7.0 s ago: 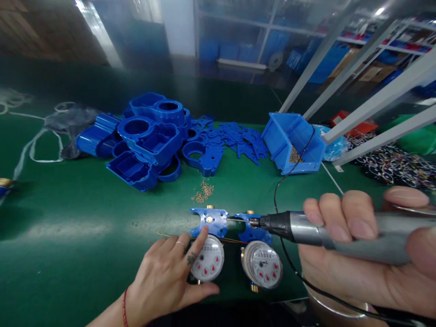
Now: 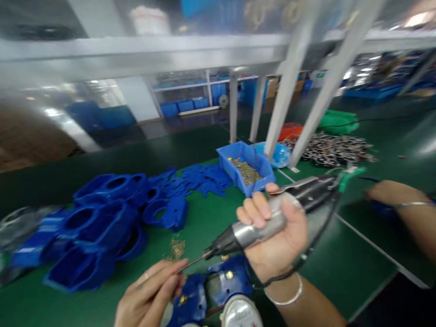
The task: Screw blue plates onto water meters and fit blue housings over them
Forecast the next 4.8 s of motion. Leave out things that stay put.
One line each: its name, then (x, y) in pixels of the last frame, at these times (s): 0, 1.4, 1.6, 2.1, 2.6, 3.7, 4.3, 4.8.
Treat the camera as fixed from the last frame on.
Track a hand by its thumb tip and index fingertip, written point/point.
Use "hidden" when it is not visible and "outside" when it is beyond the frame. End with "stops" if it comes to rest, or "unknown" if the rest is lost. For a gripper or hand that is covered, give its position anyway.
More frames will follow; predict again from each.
black and silver electric screwdriver: (272, 218) (250, 233) (206, 270) (136, 323) outside hidden outside outside
water meter with blue plate: (187, 313) outside outside outside outside outside outside outside
left hand: (179, 276)/(190, 261) outside outside outside outside outside stops
right hand: (286, 197)/(268, 193) (262, 222)/(261, 197) (211, 267)/(217, 234) (162, 301)/(145, 287) (148, 313)/(131, 304) unknown

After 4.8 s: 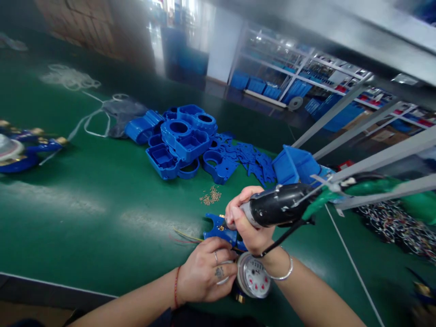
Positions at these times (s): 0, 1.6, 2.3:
black and silver electric screwdriver: (269, 208) (261, 177) (263, 182)
water meter with blue plate: (219, 247) (211, 253) (211, 253)
left hand: (234, 270)/(239, 273) (191, 220)/(203, 218) (174, 210)/(174, 215)
right hand: (227, 210)/(237, 198) (258, 178)/(261, 175) (226, 171)/(226, 168)

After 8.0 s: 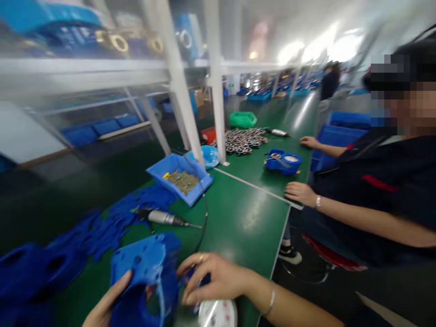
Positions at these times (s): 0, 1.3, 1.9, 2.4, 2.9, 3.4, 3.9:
blue plastic meter housing: (145, 277) (143, 301) (145, 304) (150, 309) outside outside (176, 319)
left hand: (160, 257)/(171, 260) (139, 308)/(127, 306) (145, 309)/(133, 307) outside/(145, 301) outside (165, 320)/(187, 302) (159, 306)/(172, 301)
right hand: (180, 315)/(182, 310) (167, 299)/(161, 308) (170, 295)/(165, 304) (178, 299)/(176, 276) (186, 291)/(176, 287) (184, 285)/(175, 288) (198, 253)/(191, 249)

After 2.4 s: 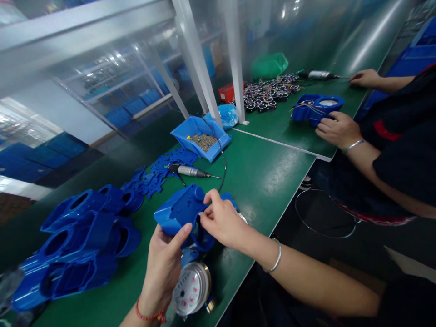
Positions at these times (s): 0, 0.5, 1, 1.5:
blue plastic meter housing: (184, 214) (203, 226) (200, 230) (202, 221)
left hand: (191, 220)/(181, 211) (221, 256)/(214, 236) (193, 217)/(208, 213) (188, 211)/(199, 212)
right hand: (204, 214)/(201, 201) (204, 199)/(200, 204) (203, 197)/(200, 206) (214, 182)/(211, 185)

